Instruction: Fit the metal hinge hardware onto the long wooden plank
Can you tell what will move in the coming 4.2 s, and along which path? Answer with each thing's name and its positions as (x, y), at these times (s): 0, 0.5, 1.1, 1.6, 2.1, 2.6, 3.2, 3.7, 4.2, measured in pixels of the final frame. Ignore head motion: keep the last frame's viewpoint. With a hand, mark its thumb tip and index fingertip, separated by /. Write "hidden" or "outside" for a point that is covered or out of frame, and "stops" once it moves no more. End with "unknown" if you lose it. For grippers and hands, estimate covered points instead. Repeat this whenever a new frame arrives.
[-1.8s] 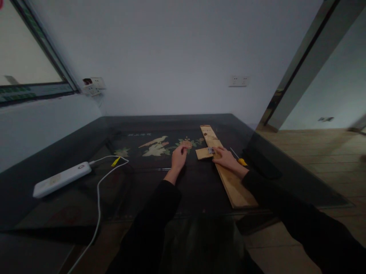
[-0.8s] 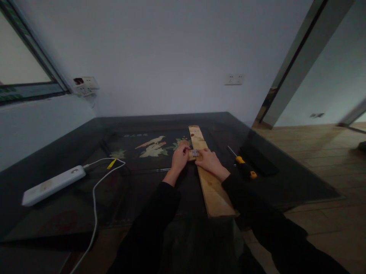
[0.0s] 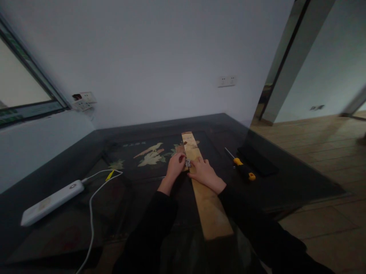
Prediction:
right hand: (189, 175)/(191, 164) (190, 158)/(188, 158) (189, 160)/(188, 160) (189, 160)/(188, 160) (189, 158)/(188, 159) stops

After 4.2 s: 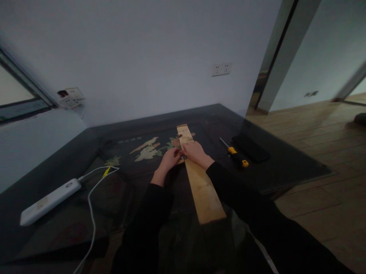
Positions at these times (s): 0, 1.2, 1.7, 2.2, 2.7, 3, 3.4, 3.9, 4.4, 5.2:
right hand: (182, 150)/(185, 149) (183, 150)/(183, 148) (184, 150)/(182, 149) (184, 149)/(183, 150) (184, 150)/(183, 150) (184, 149)/(185, 149) (183, 150)/(185, 149) (183, 151)/(185, 149) (184, 150)/(184, 150) (190, 145)/(187, 144)

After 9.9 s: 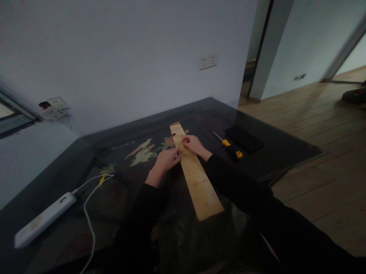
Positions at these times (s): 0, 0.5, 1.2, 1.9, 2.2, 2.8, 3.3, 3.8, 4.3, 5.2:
left hand: (179, 156)/(179, 156) (180, 152)/(178, 158) (171, 144)/(173, 147) (172, 148)/(171, 149) (171, 148)/(169, 149) (175, 151)/(173, 148) (131, 165)/(131, 163) (133, 165)/(133, 164) (132, 161)/(132, 158) (177, 164)/(173, 153)
right hand: (184, 144)/(181, 143) (185, 144)/(182, 143) (179, 142)/(178, 142) (172, 147)/(173, 149) (172, 145)/(173, 147) (171, 146)/(172, 147) (170, 148)/(173, 151) (171, 149)/(174, 152) (175, 148)/(174, 149) (172, 153)/(174, 152)

